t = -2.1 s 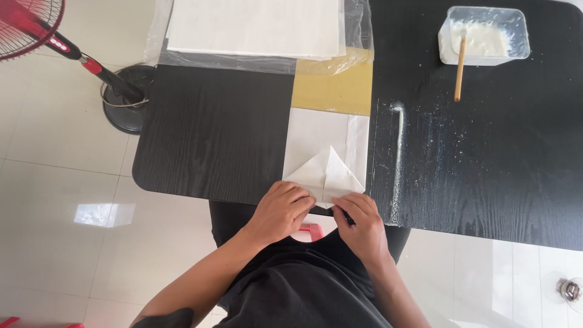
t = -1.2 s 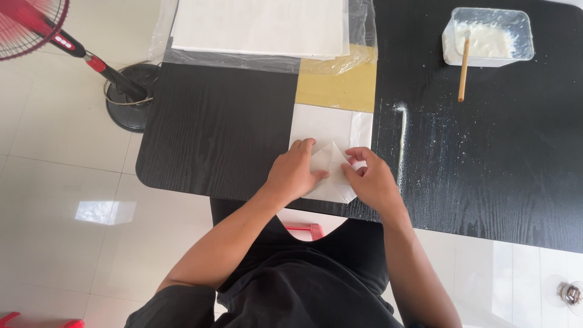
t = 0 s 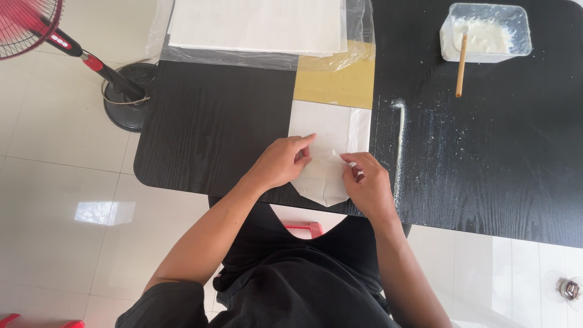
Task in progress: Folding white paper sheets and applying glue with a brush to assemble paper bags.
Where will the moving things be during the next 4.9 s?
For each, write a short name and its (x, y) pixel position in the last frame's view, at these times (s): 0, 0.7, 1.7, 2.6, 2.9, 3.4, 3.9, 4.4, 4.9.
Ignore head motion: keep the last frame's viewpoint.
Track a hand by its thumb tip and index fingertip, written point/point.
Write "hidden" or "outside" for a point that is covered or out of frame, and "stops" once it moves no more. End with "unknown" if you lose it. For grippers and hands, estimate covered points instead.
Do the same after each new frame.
white folded paper bag: (328, 153) (327, 154) (328, 141) (327, 140) (332, 138) stops
wooden-handled glue brush: (462, 62) (462, 62) (462, 62) (554, 39) (536, 47) (455, 65) (419, 80) (425, 88) (425, 96)
left hand: (306, 162)/(318, 139) (307, 179)/(322, 179) (325, 172)/(322, 159) (325, 167)/(320, 147) (316, 175)/(324, 146) (320, 146)/(308, 143) (318, 141)/(315, 145) stops
right hand: (349, 169)/(342, 158) (338, 189)/(329, 180) (410, 136)/(424, 126) (553, 27)/(541, 30) (571, 40)/(536, 48) (470, 59)/(439, 74) (412, 84)/(397, 95) (394, 103)/(396, 102) (389, 103)/(392, 104)

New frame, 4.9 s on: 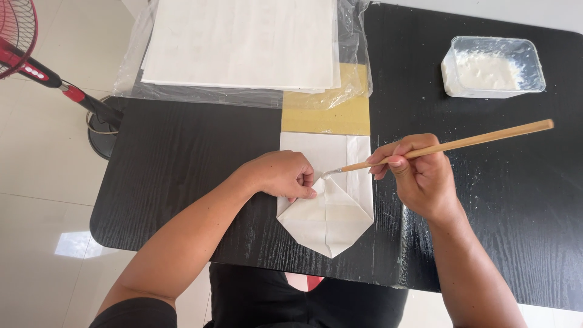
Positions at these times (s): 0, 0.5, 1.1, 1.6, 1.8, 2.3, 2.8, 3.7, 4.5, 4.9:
wooden-handled glue brush: (435, 149) (454, 127) (438, 132) (430, 134) (440, 137) (437, 128) (443, 148) (439, 156) (440, 132) (440, 127)
right hand: (391, 155)/(395, 154) (416, 154)/(411, 149) (390, 150)/(387, 151) (384, 153)/(381, 157) (393, 148)/(390, 152) (395, 155)/(386, 158) (399, 158)/(388, 160) (392, 164)/(382, 165) (394, 153)/(387, 157) (399, 149)/(390, 153)

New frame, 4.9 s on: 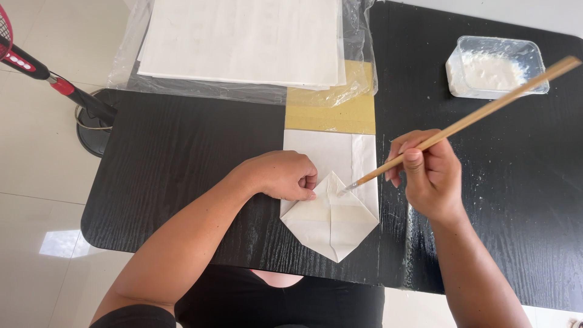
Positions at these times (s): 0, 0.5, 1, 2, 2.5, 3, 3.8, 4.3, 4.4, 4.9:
wooden-handled glue brush: (458, 126) (455, 128) (452, 126) (452, 138) (458, 138) (447, 133) (436, 139) (430, 144) (428, 146) (437, 154)
left hand: (310, 195)/(306, 194) (309, 195)/(305, 195) (310, 195)/(304, 196) (309, 196)/(304, 195) (308, 198)/(304, 196) (305, 200)/(303, 197) (303, 205)/(300, 201) (297, 209)/(294, 206) stops
right hand: (412, 148)/(401, 153) (407, 148)/(398, 153) (403, 152)/(398, 159) (405, 151)/(394, 153) (432, 147)/(418, 147) (404, 152)/(393, 156) (395, 154)/(386, 157) (399, 156)/(395, 154) (395, 159)/(392, 157) (394, 167)/(391, 166)

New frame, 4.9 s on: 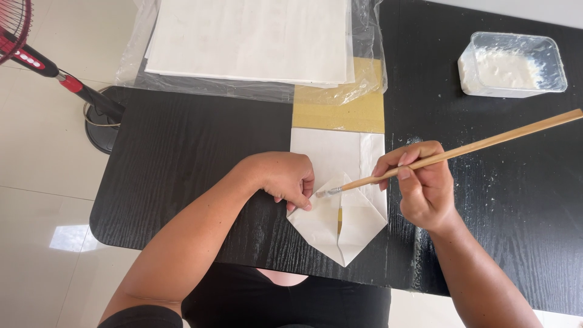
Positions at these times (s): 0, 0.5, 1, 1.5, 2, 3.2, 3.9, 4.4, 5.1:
wooden-handled glue brush: (449, 154) (463, 156) (455, 135) (451, 142) (455, 144) (459, 143) (467, 135) (476, 131) (480, 132)
left hand: (304, 208)/(301, 204) (309, 205)/(307, 200) stops
right hand: (404, 166)/(402, 165) (419, 163)/(444, 159) (404, 163)/(408, 159) (398, 165)/(407, 161) (398, 166)/(409, 158) (402, 163)/(413, 161) (410, 159)/(418, 159) (418, 158)/(426, 158) (421, 163)/(432, 160)

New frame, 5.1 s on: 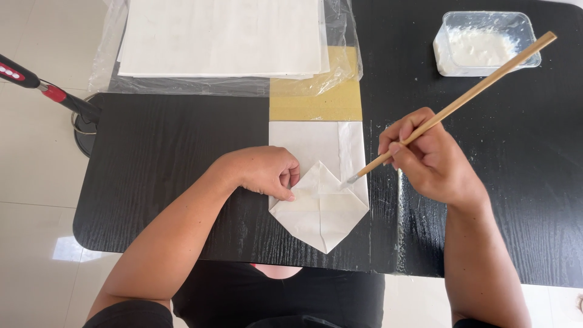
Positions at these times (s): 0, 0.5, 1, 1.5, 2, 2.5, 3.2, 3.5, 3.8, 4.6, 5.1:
wooden-handled glue brush: (448, 110) (454, 116) (428, 122) (421, 128) (413, 129) (408, 134) (403, 135) (403, 136) (414, 130) (427, 125) (449, 121)
left hand: (289, 198)/(291, 190) (289, 199)/(289, 191) (287, 199)/(291, 190) (288, 198)/(289, 190) (289, 198)/(290, 189) (288, 200)/(287, 193) (286, 202)/(280, 199) (286, 202)/(279, 199) (288, 203)/(278, 200) (288, 202)/(286, 190) (287, 202)/(285, 192)
right hand: (395, 146)/(405, 142) (408, 135)/(422, 135) (382, 153)/(389, 148) (392, 143)/(405, 141) (392, 145)/(408, 139) (370, 159)/(377, 153) (369, 156)/(377, 151) (367, 156)/(376, 151) (399, 135)/(415, 133) (396, 142)/(409, 139) (413, 137)/(428, 136)

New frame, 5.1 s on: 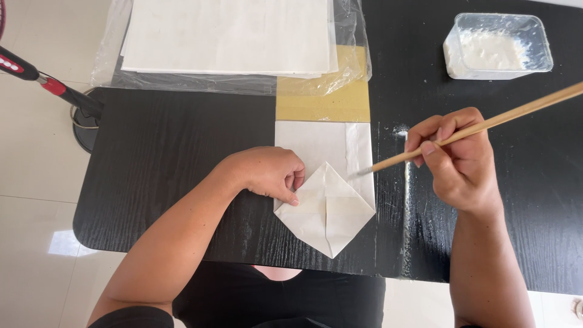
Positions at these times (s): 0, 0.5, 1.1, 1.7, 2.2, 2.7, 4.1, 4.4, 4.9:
white folded paper bag: (324, 186) (326, 184) (328, 172) (329, 170) (328, 170) (328, 170) (328, 164) stops
wooden-handled glue brush: (474, 128) (570, 74) (530, 82) (524, 88) stops
left hand: (294, 204)/(291, 193) (300, 204)/(293, 193) (302, 189)/(296, 181) (301, 184)/(300, 175) (301, 188)/(303, 176) (302, 194)/(307, 183) (325, 209)/(314, 197) (324, 204)/(314, 197) (327, 221)/(313, 198)
right hand: (427, 141)/(442, 141) outside (514, 73)/(524, 57) (371, 191)/(373, 155) (349, 192)/(346, 163) (352, 196)/(344, 175) (339, 210)/(334, 158) (333, 204)/(333, 159) (328, 204)/(333, 161)

